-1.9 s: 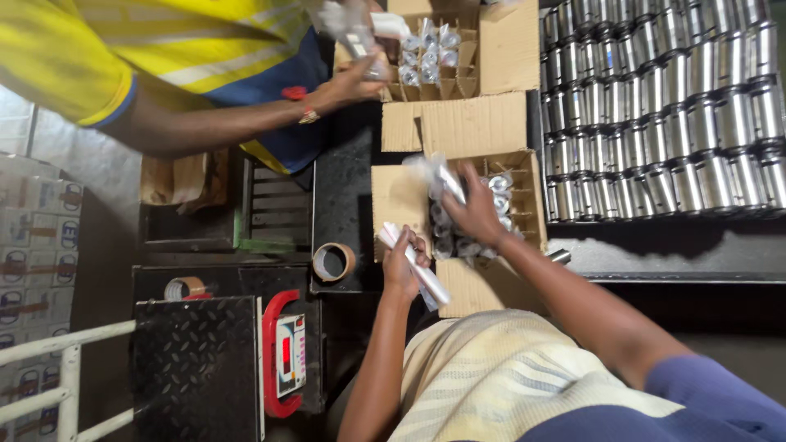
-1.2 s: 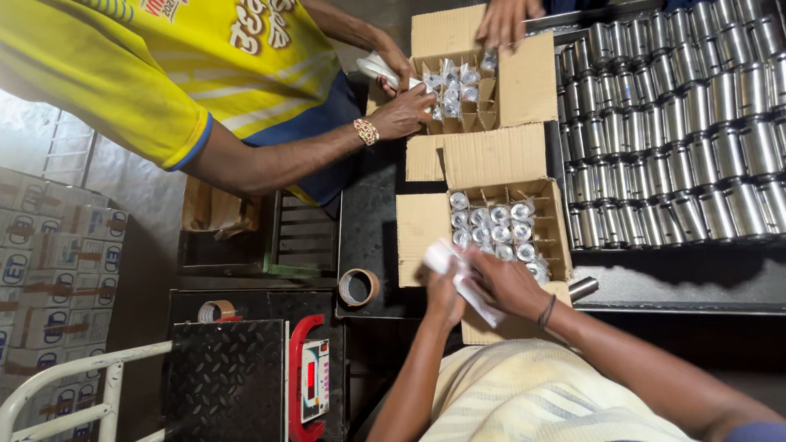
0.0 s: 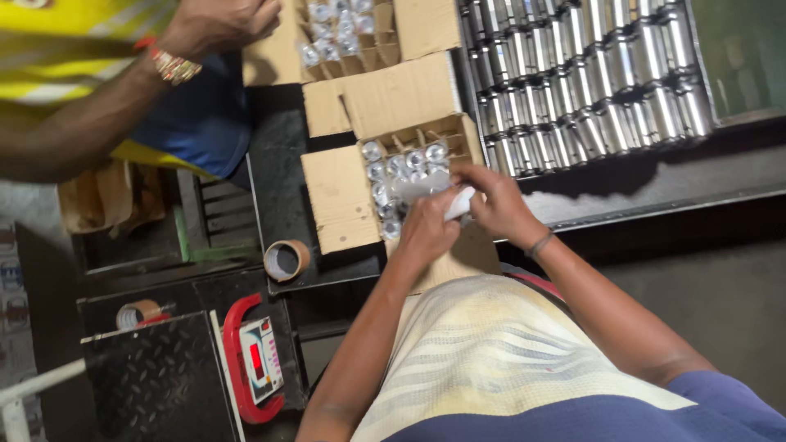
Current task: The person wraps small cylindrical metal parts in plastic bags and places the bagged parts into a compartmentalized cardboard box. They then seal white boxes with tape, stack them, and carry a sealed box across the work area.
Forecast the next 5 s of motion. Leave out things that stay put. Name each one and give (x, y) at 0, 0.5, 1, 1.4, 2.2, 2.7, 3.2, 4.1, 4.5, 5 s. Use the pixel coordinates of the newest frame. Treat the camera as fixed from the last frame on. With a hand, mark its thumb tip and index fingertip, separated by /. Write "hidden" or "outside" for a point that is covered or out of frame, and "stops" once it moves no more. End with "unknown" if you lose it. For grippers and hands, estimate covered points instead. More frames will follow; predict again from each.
bundle of small plastic bags: (457, 205) (390, 247) (396, 236) (432, 188) (438, 193) (397, 240) (425, 221) (439, 185) (402, 220) (405, 244)
steel cylinder: (436, 184) (396, 142) stops
steel cylinder: hidden hidden hidden hidden (482, 191) (455, 136) (411, 141) stops
steel cylinder: hidden hidden hidden hidden hidden hidden hidden (508, 187) (448, 208) (433, 136)
clear plastic bag: (420, 187) (394, 140) hidden hidden hidden hidden hidden hidden hidden hidden
clear plastic bag: hidden hidden hidden (450, 210) (454, 177) (441, 114) hidden hidden hidden hidden
clear plastic bag: hidden hidden hidden hidden hidden hidden hidden (465, 177) (436, 204) (434, 138)
left hand: (448, 205)/(453, 189) (387, 217)/(392, 213) (403, 211)/(408, 204) (447, 202)/(444, 204) (457, 195)/(452, 186) (395, 204)/(400, 206) (414, 194)/(424, 184) (451, 190)/(446, 188) (400, 184)/(406, 196) (405, 220)/(412, 216)
right hand: (459, 193)/(458, 172) (401, 165)/(398, 125) (412, 193)/(416, 189) (469, 210)/(476, 192) (507, 201)/(509, 197) (436, 142)/(449, 118) (441, 199)/(450, 195) (529, 182)/(520, 185) (451, 203)/(443, 188) (433, 125)/(444, 106)

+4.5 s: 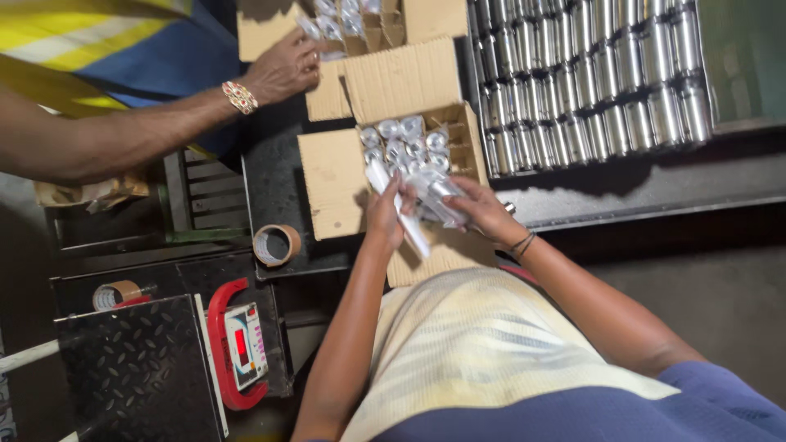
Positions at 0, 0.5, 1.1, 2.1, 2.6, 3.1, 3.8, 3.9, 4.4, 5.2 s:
bundle of small plastic bags: (397, 209) (399, 234) (431, 173) (428, 202) (409, 235) (426, 214) (449, 177) (451, 178) (411, 215) (430, 203)
steel cylinder: (445, 199) (433, 125) stops
steel cylinder: hidden hidden hidden hidden hidden hidden (608, 132) (544, 179) (467, 178) (469, 176)
clear plastic bag: (432, 194) (433, 127) hidden hidden hidden hidden hidden hidden hidden hidden
clear plastic bag: hidden hidden hidden hidden hidden (470, 185) (481, 186) (482, 184) (452, 179) hidden
left hand: (397, 171)/(402, 184) (400, 209)/(407, 205) (446, 184)/(440, 181) (436, 173)/(440, 172) (416, 204)/(419, 202) (440, 188)/(439, 186) (460, 185)/(455, 184) (464, 187)/(461, 180) (417, 180)/(423, 187) (441, 175)/(450, 167)
right hand: (448, 193)/(441, 178) (433, 113)/(445, 94) (468, 195)/(482, 171) (478, 186)/(461, 181) (475, 207)/(474, 185) (477, 169)/(478, 180) (612, 147)/(609, 163) (571, 169)/(558, 183) (464, 194)/(461, 188) (479, 168)/(476, 177)

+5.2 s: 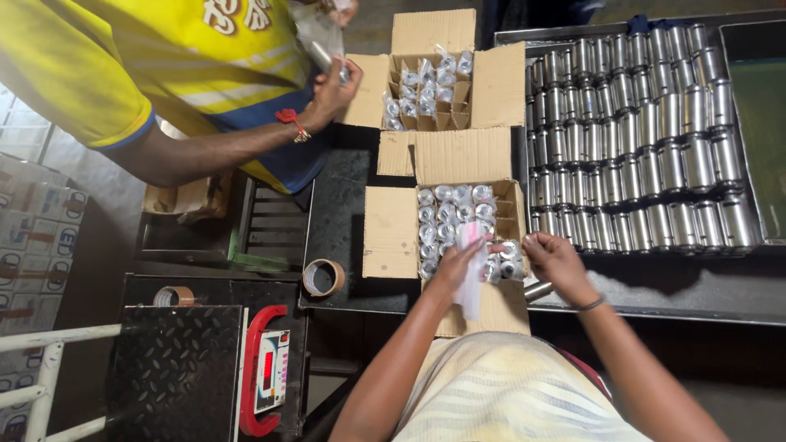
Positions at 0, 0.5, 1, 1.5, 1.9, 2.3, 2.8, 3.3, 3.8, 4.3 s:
bundle of small plastic bags: (469, 268) (495, 245) (473, 245) (530, 276) (451, 296) (457, 292) (506, 255) (490, 250) (518, 281) (449, 296)
steel cylinder: hidden hidden (694, 242) (517, 260) (509, 239) (508, 236) hidden hidden hidden hidden
steel cylinder: hidden hidden hidden hidden hidden hidden hidden (645, 230) (515, 266) (512, 218)
clear plastic bag: hidden (541, 282) (501, 247) (502, 244) (502, 235) (507, 234) hidden hidden hidden hidden
clear plastic bag: hidden hidden hidden hidden hidden hidden (527, 278) (524, 255) (487, 259) (511, 220)
left hand: (484, 244)/(493, 238) (514, 246)/(510, 245) (490, 250)/(479, 260) (540, 269)/(545, 264) (452, 253)/(454, 264) (470, 270)/(471, 261) (508, 263)/(513, 258) (503, 257)/(489, 265) (515, 282)/(519, 275) (461, 266)/(463, 271)
right hand: (521, 243)/(517, 251) (539, 270)/(542, 266) (663, 253)/(695, 246) (545, 279)/(545, 263) (507, 253)/(511, 232) (493, 244)/(493, 231) (521, 289)/(531, 259) (628, 241)/(649, 249) (535, 273)/(534, 255) (506, 237)/(496, 221)

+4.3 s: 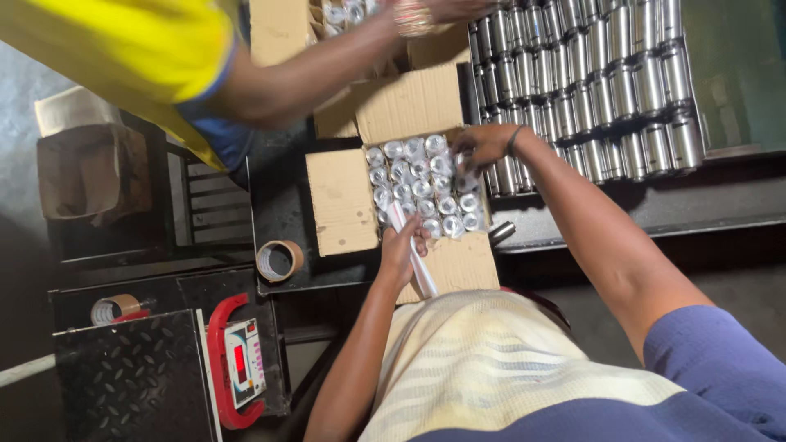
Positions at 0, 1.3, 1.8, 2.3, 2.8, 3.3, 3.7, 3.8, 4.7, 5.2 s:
white cardboard box with dividers: (426, 190) (426, 190) (426, 190) (426, 190) (426, 190) (426, 190) (424, 189) (427, 193) (414, 244) (409, 243)
bundle of small plastic bags: (411, 249) (439, 192) (436, 210) (435, 228) (419, 227) (386, 266) (400, 244) (389, 250) (377, 253) (374, 255)
steel cylinder: hidden (664, 142) (465, 208) (445, 195) (457, 201) hidden hidden hidden hidden hidden
clear plastic bag: hidden (452, 176) (454, 227) (394, 190) (448, 217) hidden hidden hidden hidden hidden
left hand: (419, 218)/(422, 222) (455, 197)/(449, 194) (461, 199)/(463, 208) (440, 234)/(445, 219) (438, 200)/(442, 210) (397, 261)/(394, 253) (412, 247)/(408, 239) (405, 240)/(402, 236) (390, 238)/(383, 204) (395, 237)/(383, 210)
right hand: (460, 181)/(448, 165) (639, 154)/(664, 180) (468, 202)/(460, 188) (468, 194)/(466, 190) (464, 199)/(448, 205) (504, 143)/(496, 143) (526, 223)/(497, 226) (504, 231)/(500, 243) (414, 273)/(417, 232) (428, 265)/(430, 206)

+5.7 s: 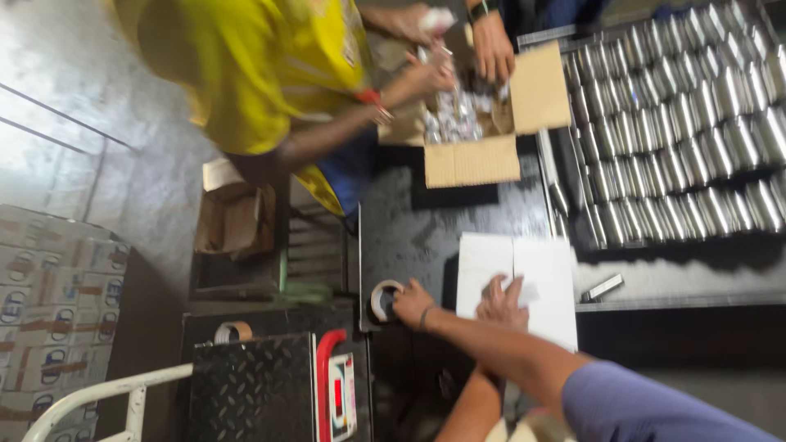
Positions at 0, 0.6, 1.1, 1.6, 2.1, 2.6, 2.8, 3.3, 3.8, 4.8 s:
white cardboard box with dividers: (516, 292) (519, 293) (520, 295) (520, 295) (524, 293) (524, 293) (524, 293) (535, 297) (373, 348) (267, 407)
brown packing tape roll: (388, 301) (532, 280) (529, 243) (510, 260) (513, 318) (516, 374) (456, 376) (410, 302) stops
bundle of small plastic bags: (518, 297) (505, 331) (510, 330) (511, 346) (481, 358) (455, 368) (432, 415) (485, 377) (404, 437) outside
left hand: (521, 310)/(517, 279) (527, 314)/(526, 292) (549, 314)/(515, 299) (546, 349)/(520, 338) (525, 353)/(494, 355) (468, 365)/(463, 369) (442, 378)/(444, 379) (490, 335)/(498, 345) (406, 427)/(415, 421) outside
right hand: (392, 316)/(391, 314) (549, 301)/(554, 271) (509, 240)/(515, 232) (464, 254)/(482, 248) (492, 335)/(497, 332) (503, 352)/(495, 358) (453, 380)/(452, 370) (578, 230)/(579, 231) (363, 258)/(372, 269) (222, 336)/(228, 358)

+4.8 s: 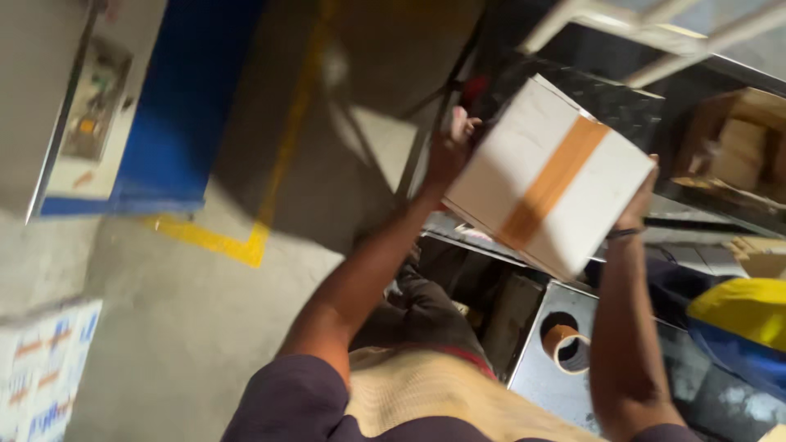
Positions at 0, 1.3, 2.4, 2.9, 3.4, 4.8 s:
white cardboard box with dividers: (553, 178) outside outside outside hidden hidden
bundle of small plastic bags: (459, 124) outside outside hidden hidden (550, 363)
left hand: (484, 116)/(485, 127) outside outside/(125, 431) unknown
right hand: (659, 143)/(616, 127) outside outside (120, 420)/(121, 416) outside (492, 436)/outside

